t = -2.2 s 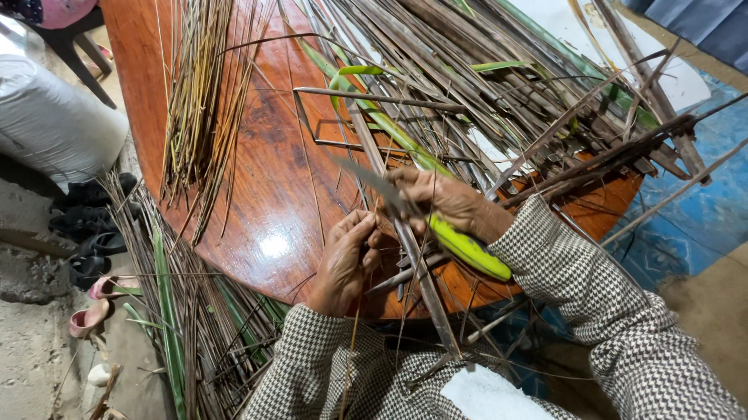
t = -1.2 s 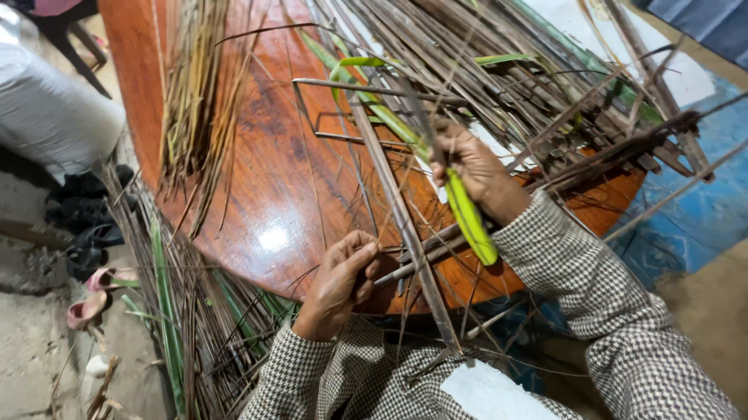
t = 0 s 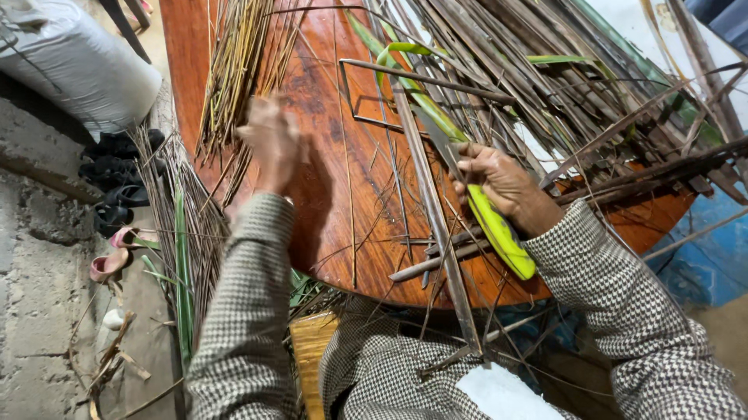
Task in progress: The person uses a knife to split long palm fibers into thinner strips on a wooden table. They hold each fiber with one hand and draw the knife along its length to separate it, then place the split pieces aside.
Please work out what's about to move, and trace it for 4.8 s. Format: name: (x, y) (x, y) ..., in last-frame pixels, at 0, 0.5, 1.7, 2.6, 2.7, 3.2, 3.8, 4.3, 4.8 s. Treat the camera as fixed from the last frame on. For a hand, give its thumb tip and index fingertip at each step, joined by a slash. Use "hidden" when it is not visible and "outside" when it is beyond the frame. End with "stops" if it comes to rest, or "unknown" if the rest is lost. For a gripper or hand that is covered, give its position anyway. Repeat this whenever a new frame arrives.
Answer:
long brown palm leaf: (431, 204) (431, 204) (436, 198) (422, 136) (432, 124) (448, 172) (461, 181) (457, 185) (457, 185)
thin palm strip: (347, 157) (337, 107) (329, 108) (329, 108) (329, 108) (329, 108) (332, 96) (278, 81) (281, 88)
left hand: (279, 97)/(280, 91) (343, 159)/(331, 146) (445, 178)/(411, 173) (414, 149)/(417, 127) (418, 157)/(421, 126) (446, 179)/(445, 148) (333, 199)/(323, 179) (292, 180)/(281, 163) (263, 146)/(250, 127)
right hand: (459, 162)/(455, 149) (460, 159)/(458, 148) (456, 161)/(453, 150) (467, 148)/(466, 136) (471, 146)/(470, 138) (455, 156)/(448, 151) stops

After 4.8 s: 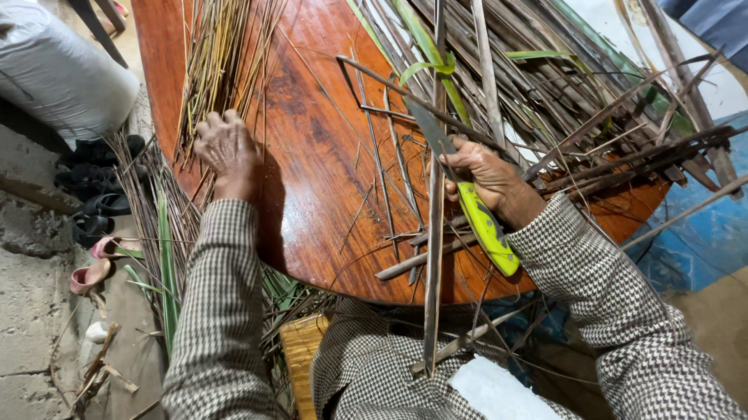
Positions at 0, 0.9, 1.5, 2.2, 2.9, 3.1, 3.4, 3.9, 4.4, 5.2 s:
knife with lime-green handle: (464, 187) (477, 166) (463, 200) (460, 210) (459, 202) (464, 199) (473, 203) (465, 213) (458, 208) (462, 167)
long brown palm leaf: (437, 181) (385, 157) (372, 153) (369, 147) (445, 153) (419, 153) (384, 140) (380, 146) (397, 132) (414, 151)
left hand: (246, 147)/(232, 127) (385, 190)/(390, 172) (374, 165)/(371, 156) (376, 167)/(372, 166) (435, 196)/(434, 180) (418, 176)/(416, 173) (379, 165)/(382, 159) (377, 163)/(376, 166) (403, 170)/(400, 165) (396, 212)/(394, 199)
right hand: (436, 157)/(435, 148) (472, 127)/(481, 121) (433, 172)/(418, 154) (431, 189)/(406, 156) (426, 174)/(415, 157) (434, 173)/(424, 147) (443, 176)/(426, 139) (433, 191)/(410, 154) (425, 184)/(407, 150) (439, 144)/(430, 126)

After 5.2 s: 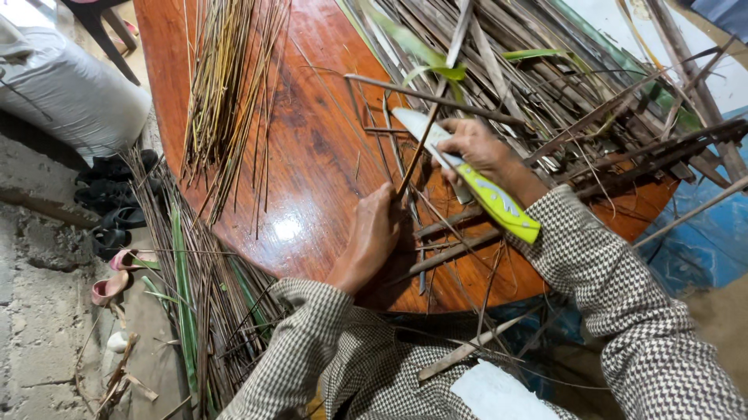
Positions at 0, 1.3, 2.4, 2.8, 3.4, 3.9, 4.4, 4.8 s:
knife with lime-green handle: (464, 171) (478, 168) (449, 193) (447, 196) (444, 199) (444, 199) (446, 208) (447, 214)
long brown palm leaf: (415, 157) (412, 169) (401, 164) (399, 161) (397, 169) (396, 171) (399, 174) (393, 176)
left hand: (399, 218)/(397, 206) (371, 242)/(367, 243) (339, 262)/(347, 249) (358, 254)/(359, 227) (360, 261)/(360, 229) (358, 243)/(357, 237) (357, 238)/(359, 241) (366, 228)/(364, 230)
right hand: (439, 149)/(430, 131) (455, 138)/(453, 114) (433, 156)/(425, 142) (431, 159)/(423, 144) (423, 163)/(413, 148) (424, 163)/(414, 148) (416, 179)/(410, 158) (413, 188)/(401, 173)

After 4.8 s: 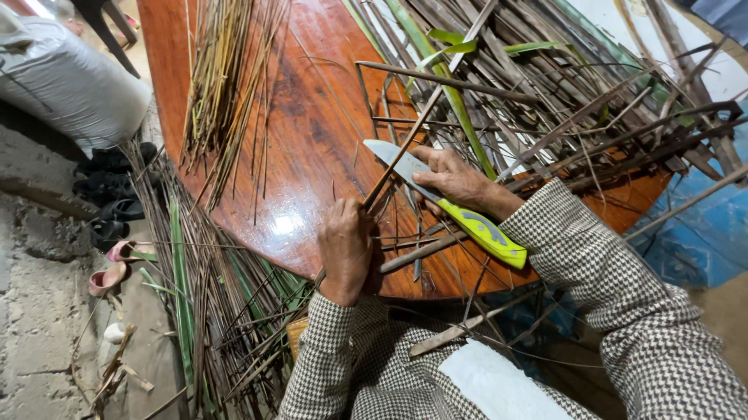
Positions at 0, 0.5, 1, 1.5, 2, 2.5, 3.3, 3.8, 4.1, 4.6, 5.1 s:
knife with lime-green handle: (444, 204) (442, 212) (439, 210) (461, 174) (443, 194) (450, 183) (452, 181) (462, 198) (458, 179) (447, 191) (457, 186)
long brown palm leaf: (392, 167) (387, 169) (386, 167) (383, 169) (381, 175) (381, 183) (375, 194) (381, 197) (378, 216) (385, 196) (384, 212)
left hand: (364, 218)/(362, 219) (360, 215)/(359, 216) (359, 211)/(361, 214) (330, 249)/(328, 252) (368, 223)/(359, 214) (354, 229)/(350, 229) (348, 243)/(344, 247) (371, 226)/(373, 215) (366, 249)/(364, 245) (379, 222)/(373, 215) (363, 249)/(362, 252)
right hand: (411, 178)/(399, 163) (408, 189)/(394, 172) (406, 186)/(392, 170) (443, 137)/(433, 117) (418, 161)/(408, 135) (432, 150)/(427, 129) (428, 145)/(424, 137) (424, 146)/(416, 142) (439, 142)/(437, 133) (430, 147)/(446, 157) (434, 144)/(434, 150)

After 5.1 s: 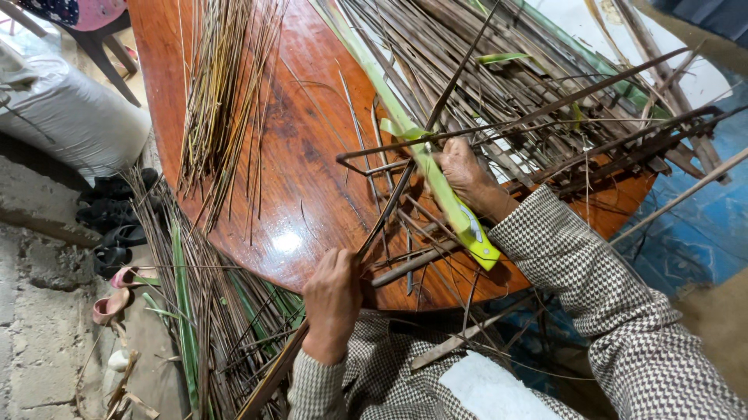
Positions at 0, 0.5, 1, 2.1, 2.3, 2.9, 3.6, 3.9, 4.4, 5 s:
knife with lime-green handle: (446, 198) (439, 200) (443, 201) (448, 231) (445, 230) (443, 231) (442, 236) (437, 240) (423, 229) (437, 207)
long brown palm leaf: (376, 228) (373, 215) (374, 222) (350, 181) (352, 186) (351, 190) (352, 191) (352, 192) (359, 196) (346, 229)
left hand: (358, 265)/(356, 267) (365, 237)/(361, 236) (365, 247)/(360, 247) (343, 197)/(340, 195) (345, 199)/(343, 196) (352, 202)/(344, 195) (357, 200)/(349, 196) (359, 201)/(349, 196) (362, 204)/(358, 198) (335, 247)/(327, 249)
right hand: (421, 159)/(422, 165) (424, 169)/(421, 165) (423, 170)/(418, 164) (407, 213)/(389, 195) (405, 210)/(393, 197) (403, 213)/(388, 197) (400, 217)/(388, 205) (397, 220)/(382, 205) (386, 207)/(375, 187) (407, 176)/(401, 155)

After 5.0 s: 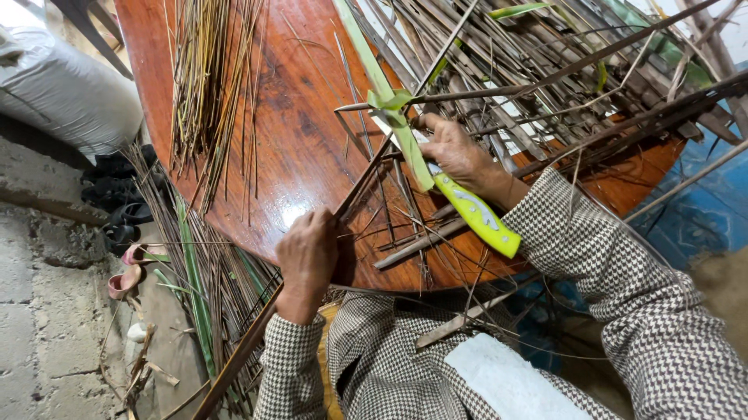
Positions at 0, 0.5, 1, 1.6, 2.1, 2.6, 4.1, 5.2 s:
long brown palm leaf: (346, 205) (371, 176) (354, 222) (375, 182) (353, 229) (380, 196) (376, 220) (227, 312)
left hand: (335, 224)/(327, 226) (368, 199)/(368, 175) (343, 245)/(343, 250) (370, 204)/(369, 193) (338, 242)/(339, 241) (379, 213)/(376, 207) (367, 240)/(367, 243) (212, 326)/(229, 345)
right hand: (408, 148)/(402, 125) (410, 147)/(406, 123) (419, 146)/(415, 125) (403, 152)/(399, 124) (418, 150)/(411, 126) (407, 155)/(400, 131) (417, 155)/(410, 131) (424, 143)/(419, 126)

